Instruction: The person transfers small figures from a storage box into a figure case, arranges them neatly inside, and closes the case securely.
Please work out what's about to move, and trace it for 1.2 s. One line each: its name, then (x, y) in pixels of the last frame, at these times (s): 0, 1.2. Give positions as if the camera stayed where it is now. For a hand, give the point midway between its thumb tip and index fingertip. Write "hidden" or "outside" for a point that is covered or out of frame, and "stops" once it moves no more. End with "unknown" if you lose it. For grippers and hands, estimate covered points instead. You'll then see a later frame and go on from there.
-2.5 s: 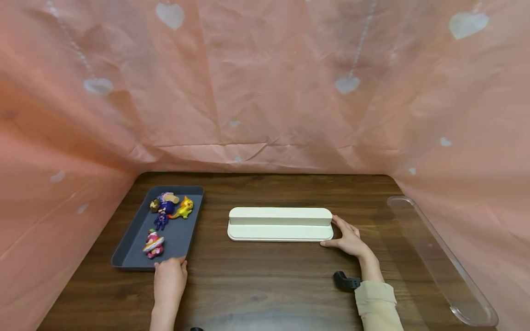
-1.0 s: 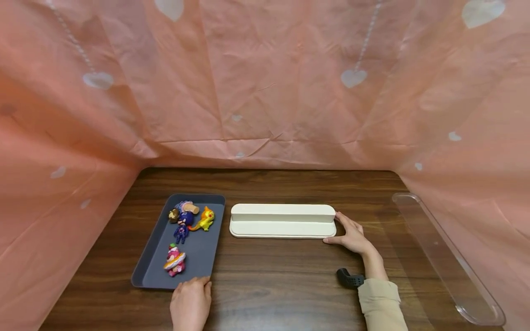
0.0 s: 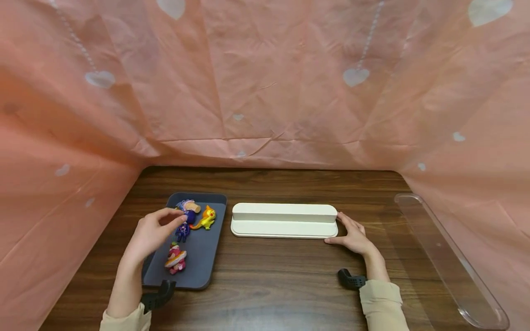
left hand: (191, 217) (218, 210)

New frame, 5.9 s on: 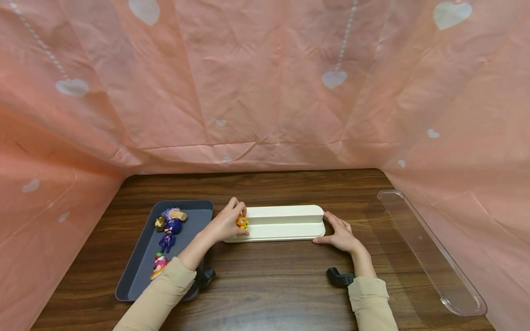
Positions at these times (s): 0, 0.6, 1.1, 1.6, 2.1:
left hand: (252, 226) (254, 228) (255, 227) (255, 221) (246, 207)

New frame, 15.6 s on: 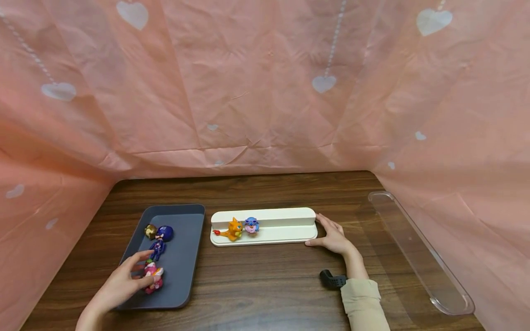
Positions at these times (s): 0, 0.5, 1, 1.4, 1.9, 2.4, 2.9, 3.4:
pink bear figure with orange ring: (152, 277) (152, 276) (152, 275) (146, 266) (150, 245) (177, 233) (207, 225) (229, 221)
left hand: (161, 262) (160, 266) (157, 268) (154, 258) (162, 237) (191, 227) (221, 220) (243, 217)

